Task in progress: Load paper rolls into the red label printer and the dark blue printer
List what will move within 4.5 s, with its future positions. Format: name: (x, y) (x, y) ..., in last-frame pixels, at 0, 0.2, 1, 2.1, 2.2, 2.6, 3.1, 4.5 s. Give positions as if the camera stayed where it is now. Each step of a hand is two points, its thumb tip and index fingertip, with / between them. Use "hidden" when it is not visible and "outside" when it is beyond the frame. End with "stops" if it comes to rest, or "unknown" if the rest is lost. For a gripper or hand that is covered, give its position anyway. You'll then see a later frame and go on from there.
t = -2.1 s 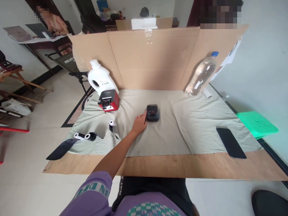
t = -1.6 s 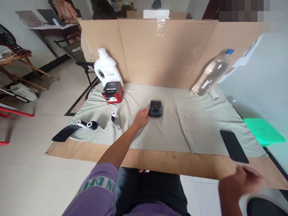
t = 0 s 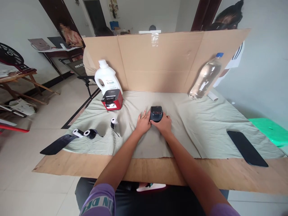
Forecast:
thin black paper roll: hidden hidden hidden (156, 110) (156, 110) (156, 110) (157, 109) (126, 106)
right hand: (152, 121)/(160, 114) (152, 120)/(160, 114) (151, 122)/(160, 116) (159, 108)/(157, 108) (159, 109)/(157, 109) (157, 113)/(156, 110) (159, 108)/(157, 107) (125, 109)/(126, 106)

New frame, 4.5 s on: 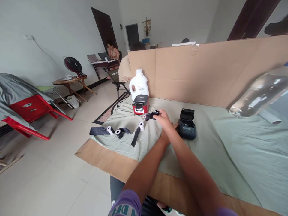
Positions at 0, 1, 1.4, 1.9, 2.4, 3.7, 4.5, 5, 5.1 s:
thin black paper roll: (155, 113) hidden hidden (152, 122) stops
black paper roll with white ends: (142, 126) (141, 126) (141, 125) (172, 119) (179, 124) (187, 122) (187, 126) stops
left hand: (176, 130)/(178, 125) (176, 131)/(179, 125) (176, 131)/(179, 125) (172, 119)/(173, 120) (175, 122)/(173, 120) (189, 133)/(183, 125) (189, 135)/(185, 128) stops
right hand: (154, 116)/(155, 113) (141, 126)/(139, 125) (141, 127)/(140, 126) (176, 122)/(178, 117) (184, 126)/(183, 123) (191, 124)/(182, 117) (186, 125)/(186, 124) (188, 125)/(190, 121) (188, 125)/(192, 118)

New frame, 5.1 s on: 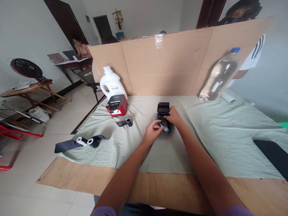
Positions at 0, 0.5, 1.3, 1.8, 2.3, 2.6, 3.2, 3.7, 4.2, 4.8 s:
left hand: (164, 127)/(162, 122) (165, 129)/(163, 128) (164, 130)/(163, 129) (158, 123)/(159, 119) (156, 126)/(159, 119) stops
right hand: (165, 117)/(168, 110) (166, 109)/(167, 106) (165, 119)/(164, 111) (164, 119)/(163, 111) (167, 118)/(164, 112) stops

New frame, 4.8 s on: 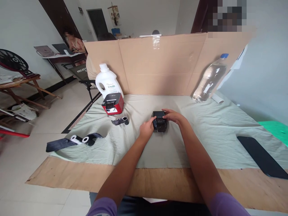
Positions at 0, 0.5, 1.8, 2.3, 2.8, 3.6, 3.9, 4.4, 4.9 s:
dark blue printer: (159, 121) (159, 122) (159, 122) (159, 121) (159, 122) (159, 122) (159, 122) (158, 120) (200, 108)
left hand: (151, 123)/(155, 117) (152, 124)/(158, 121) (151, 124)/(158, 122) (151, 124)/(158, 122) (152, 124)/(158, 122) (151, 124)/(158, 122) (151, 124)/(158, 123) (153, 128)/(158, 130) (154, 129)/(160, 131)
right hand: (163, 118)/(161, 109) (163, 118)/(160, 110) (155, 117)/(160, 110) (155, 117)/(159, 110) (163, 118)/(160, 111) (156, 118)/(158, 111) (155, 118)/(158, 111) (152, 122)/(161, 109) (196, 109)/(203, 101)

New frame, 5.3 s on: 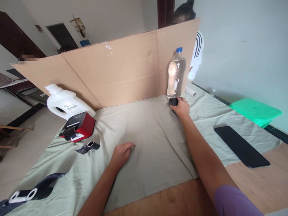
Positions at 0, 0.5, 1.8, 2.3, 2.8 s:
red label printer: (79, 127) (79, 127) (79, 126) (127, 129) (131, 131)
left hand: (128, 147)/(135, 147) (128, 146)/(135, 146) (67, 126)/(71, 124) (110, 136)/(111, 125) (116, 139)/(118, 129)
right hand: (171, 106)/(176, 97) (169, 106)/(171, 100) unknown

